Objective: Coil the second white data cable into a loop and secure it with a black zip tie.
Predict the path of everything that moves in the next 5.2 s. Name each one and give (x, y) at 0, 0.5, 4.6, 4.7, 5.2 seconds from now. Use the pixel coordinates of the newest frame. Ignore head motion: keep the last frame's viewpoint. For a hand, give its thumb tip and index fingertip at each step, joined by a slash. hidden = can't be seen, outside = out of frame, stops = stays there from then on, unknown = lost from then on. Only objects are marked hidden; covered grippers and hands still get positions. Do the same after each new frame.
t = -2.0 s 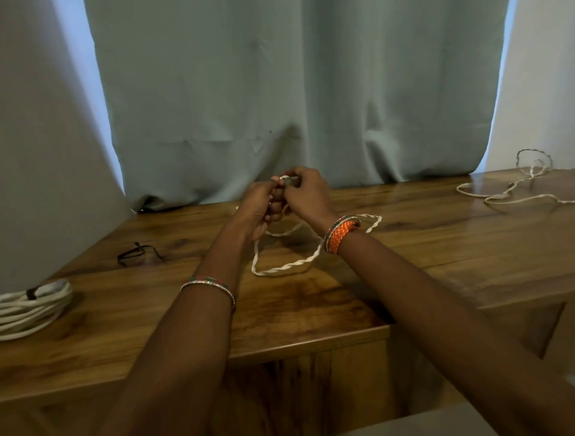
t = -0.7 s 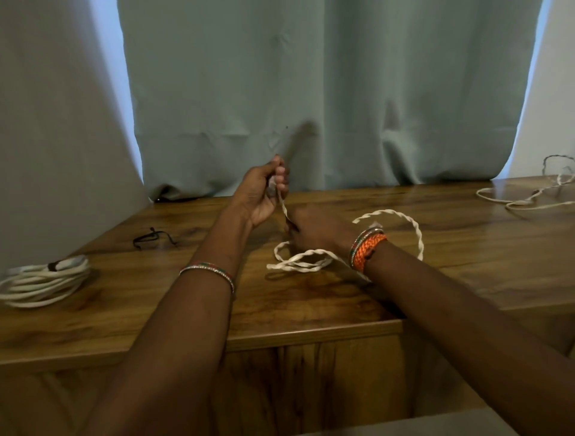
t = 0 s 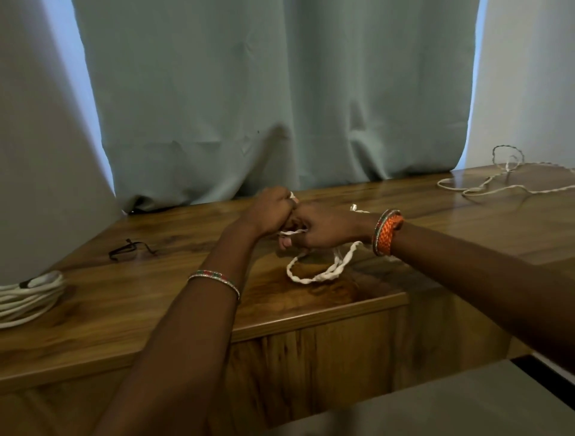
white twisted data cable: (319, 268) (323, 207) (373, 169) (359, 160) (361, 185)
left hand: (293, 198)/(291, 210) (305, 190)/(309, 211) (343, 174)/(329, 174) (321, 182)/(307, 183) (251, 171)/(252, 185)
right hand: (281, 240)/(283, 243) (359, 157)/(364, 150) (354, 220)/(347, 229) (359, 192)/(346, 202) (382, 183)/(380, 182)

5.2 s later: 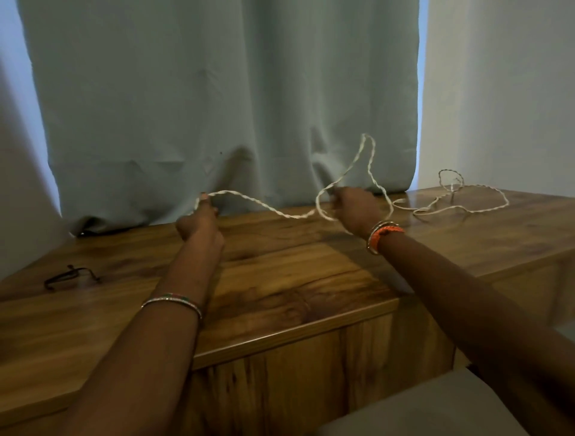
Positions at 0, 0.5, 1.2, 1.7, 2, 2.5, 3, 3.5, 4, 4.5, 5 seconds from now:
white twisted data cable: (316, 207) (283, 214) (314, 227) (307, 241) (237, 208) (263, 210) (210, 219) (242, 226) (265, 222) (271, 232) (236, 207)
left hand: (208, 194)/(209, 207) (180, 224)/(181, 219) (223, 186)/(222, 195) (220, 207)/(219, 229) (234, 206)/(238, 219) (245, 187)/(249, 195) (209, 205)/(212, 206) (243, 229)/(245, 241) (259, 208)/(266, 225) (270, 209)/(270, 224) (236, 191)/(239, 192)
right hand: (336, 205)/(335, 204) (361, 187)/(367, 188) (242, 239)/(242, 233) (226, 247)/(223, 239) (260, 206)/(254, 201) (263, 225)/(265, 223) (234, 258)/(232, 251) (240, 255)/(235, 251) (257, 170)/(266, 182) unknown

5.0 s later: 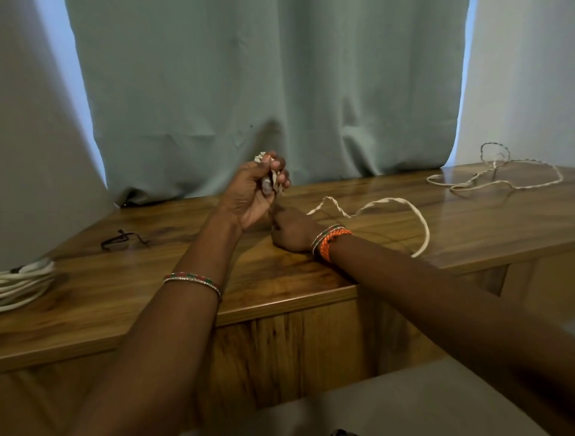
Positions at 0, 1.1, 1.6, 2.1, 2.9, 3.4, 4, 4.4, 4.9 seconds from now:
white twisted data cable: (271, 176) (266, 213) (282, 206) (274, 192) (265, 189) (282, 194) (261, 192) (281, 191) (288, 185)
left hand: (273, 159)/(277, 158) (274, 204)/(280, 217) (282, 181)/(279, 197) (269, 157)/(262, 182) (260, 160)/(268, 176) (278, 168)/(285, 179) (265, 174)/(268, 190) (288, 173)/(298, 184) (283, 159)/(291, 175)
right hand: (270, 228)/(272, 217) (299, 193)/(292, 188) (314, 160)/(330, 158) (325, 157)/(327, 155) (288, 217)/(293, 199) (296, 178)/(294, 172) (271, 209)/(269, 203) (305, 173)/(303, 173) (295, 180)/(297, 175)

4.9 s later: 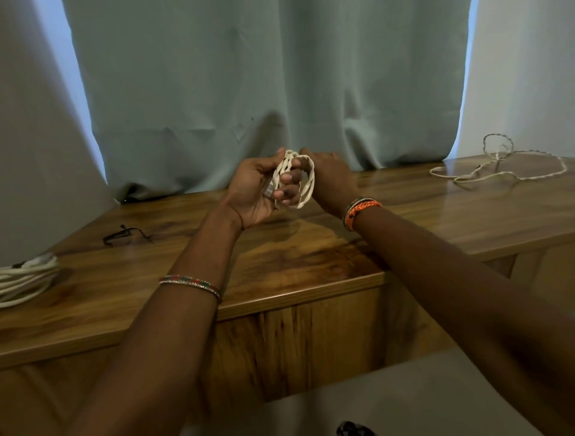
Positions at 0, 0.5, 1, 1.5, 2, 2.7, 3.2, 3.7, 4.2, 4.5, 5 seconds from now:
white twisted data cable: (293, 178) (269, 166) (285, 187) (291, 188) (281, 180) (251, 203) (257, 173) (251, 183) (239, 198) (228, 186) (81, 177)
left hand: (289, 150)/(298, 166) (268, 137)/(281, 148) (289, 165)/(298, 183) (292, 167)/(298, 194) (274, 159)/(285, 182) (223, 187)/(236, 191) (238, 157)/(251, 182) (242, 167)/(247, 184) (221, 174)/(228, 188) (206, 162)/(203, 173) (24, 144)/(41, 162)
right hand: (299, 173)/(301, 168) (277, 236)/(275, 217) (303, 183)/(291, 182) (293, 155)/(294, 161) (283, 145)/(270, 170) (247, 185)/(249, 195) (264, 168)/(255, 179) (256, 174)/(251, 183) (243, 177)/(235, 187) (229, 158)/(223, 178) (130, 229)/(144, 230)

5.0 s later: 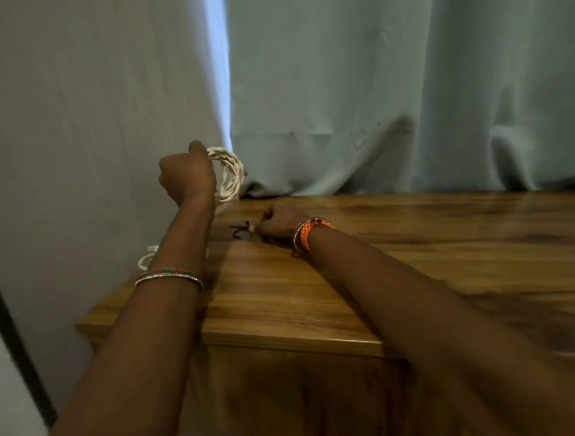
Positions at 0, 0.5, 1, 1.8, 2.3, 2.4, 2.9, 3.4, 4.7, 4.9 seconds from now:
white twisted data cable: (226, 174) (220, 175) (229, 187) (261, 178) (287, 185) (285, 190) (289, 194) (293, 195) (325, 163) (329, 160)
black zip tie: (240, 231) (240, 231) (234, 238) (277, 171) (293, 191) (290, 198) (300, 200) (302, 200) hidden hidden
looped black zip tie: (248, 227) (262, 216) (272, 218) (292, 224) stops
left hand: (194, 143)/(198, 159) (188, 150)/(200, 164) (197, 162)/(213, 174) (228, 150)/(243, 169) (255, 161)/(261, 174) (253, 168)/(259, 180) (259, 170)/(267, 186) (262, 169)/(270, 184) (307, 159)/(320, 179) (314, 152)/(324, 162)
right hand: (253, 226)/(263, 229) (278, 213)/(282, 214) (240, 230)/(227, 228) (286, 168)/(285, 176) (310, 184)/(305, 188) (306, 191)/(302, 192) (306, 198)/(306, 204) (304, 201)/(304, 201) (324, 182)/(317, 180) (324, 174)/(317, 172)

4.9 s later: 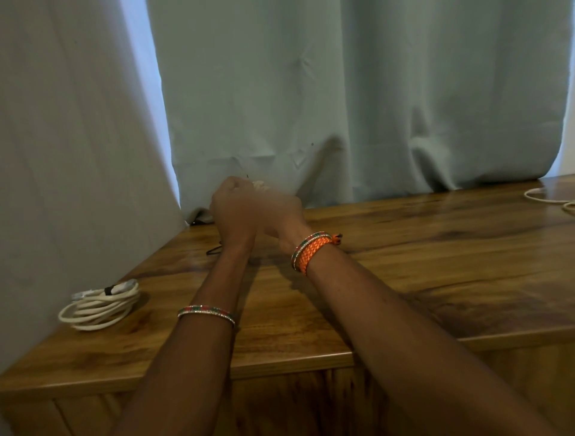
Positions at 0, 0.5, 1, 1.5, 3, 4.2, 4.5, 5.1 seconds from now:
white twisted data cable: (259, 186) (253, 203) (259, 206) (258, 205) (258, 207) (296, 191) (299, 195) (310, 211)
black zip tie: hidden (266, 188) (256, 191) (256, 188) (255, 192) (313, 179) (318, 183) (317, 178)
left hand: (244, 180)/(254, 188) (236, 176)/(244, 193) (246, 179)/(252, 203) (244, 163)/(252, 197) (251, 167)/(249, 206) (310, 190)/(314, 183) (320, 197)/(319, 184) (316, 193)/(316, 180)
right hand: (257, 199)/(248, 199) (255, 193)/(258, 208) (262, 188)/(263, 183) (264, 182)/(260, 179) (259, 189)/(259, 184) (324, 166)/(317, 169) (327, 169)/(321, 169) (320, 159)/(316, 166)

